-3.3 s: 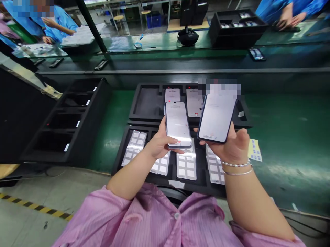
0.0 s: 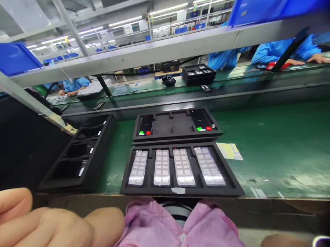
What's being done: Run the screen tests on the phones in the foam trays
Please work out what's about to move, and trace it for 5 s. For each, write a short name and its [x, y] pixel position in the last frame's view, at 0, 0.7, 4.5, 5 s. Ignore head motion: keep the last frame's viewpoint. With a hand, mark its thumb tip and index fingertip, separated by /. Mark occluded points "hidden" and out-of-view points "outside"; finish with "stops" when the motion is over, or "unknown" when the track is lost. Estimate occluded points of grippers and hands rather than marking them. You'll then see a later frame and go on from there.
blue-edged smartphone: hidden [135, 171] hidden [159, 120]
blue-edged smartphone: hidden [208, 173] [195, 126] [180, 122]

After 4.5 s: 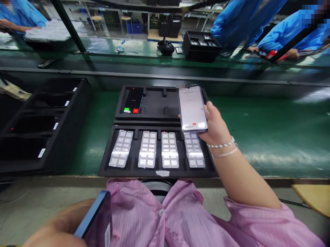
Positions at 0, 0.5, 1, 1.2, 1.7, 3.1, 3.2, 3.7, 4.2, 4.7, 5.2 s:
blue-edged smartphone: hidden [151, 97] [156, 102] stops
blue-edged smartphone: [192, 109] [174, 102] stops
black foam tray: [162, 104] [162, 104] [162, 104] [162, 104] [162, 104] [162, 104] [162, 104] [162, 104] [162, 104] [167, 106] [166, 81]
right hand: [205, 100]/[186, 103] [180, 92]/[176, 94] [174, 120]/[176, 108] [173, 120]/[176, 107] [178, 120]/[183, 107] [168, 122]/[171, 110] [168, 122]/[172, 110] [172, 121]/[182, 103] [188, 121]/[195, 107] [191, 121]/[194, 128] [181, 105]/[186, 97]

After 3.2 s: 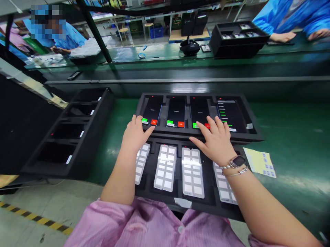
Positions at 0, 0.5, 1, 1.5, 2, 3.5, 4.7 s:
black foam tray: [191, 116] [191, 116] [191, 116] [190, 116] [189, 86] [224, 91] [224, 91]
left hand: [152, 126]/[143, 118] [176, 135]/[169, 118] [164, 136]/[153, 119] [143, 135]/[142, 139] [155, 112]/[153, 104] [144, 169]/[141, 159] [143, 170]/[141, 161]
right hand: [191, 137]/[196, 122] [196, 137]/[210, 116] [221, 142]/[231, 123] [222, 138]/[226, 147] [208, 115]/[214, 105] [214, 161]/[210, 153] [243, 215]/[235, 203]

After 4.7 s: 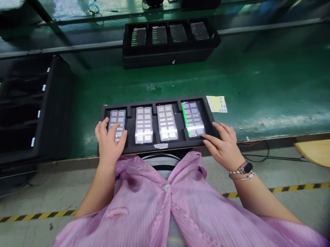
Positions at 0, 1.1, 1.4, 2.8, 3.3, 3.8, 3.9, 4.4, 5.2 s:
left hand: [124, 131]/[121, 125] [188, 176]/[175, 176] [187, 173]/[178, 176] [172, 174]/[166, 182] unknown
right hand: [205, 140]/[201, 136] [204, 130]/[202, 126] [203, 126]/[200, 122] [189, 110]/[184, 105] [196, 104]/[192, 102] [199, 106]/[192, 104] [199, 106]/[192, 104] [194, 108]/[188, 105] [205, 138]/[195, 136]

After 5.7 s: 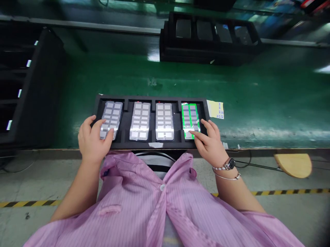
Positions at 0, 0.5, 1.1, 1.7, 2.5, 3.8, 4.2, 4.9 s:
left hand: [111, 129]/[106, 120] [112, 128]/[106, 120] [111, 129]/[106, 120] [104, 130]/[105, 127] [105, 133]/[108, 132] [107, 132]/[110, 134] stops
right hand: [196, 137]/[189, 133] [203, 133]/[198, 127] [189, 128]/[184, 123] [199, 124]/[195, 117] [188, 117]/[186, 112] [165, 112]/[160, 107] [160, 110]/[159, 105] [159, 141]/[157, 137]

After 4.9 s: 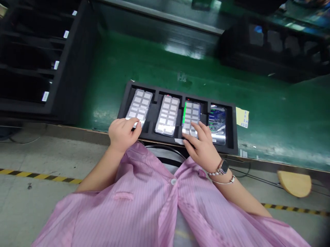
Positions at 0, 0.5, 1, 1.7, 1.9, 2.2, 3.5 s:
right hand: [185, 140]/[181, 135] [198, 144]/[194, 139] [202, 141]/[197, 138] [202, 118]/[198, 112] [202, 113]/[199, 107] [198, 110]/[195, 104] [195, 130]/[190, 127]

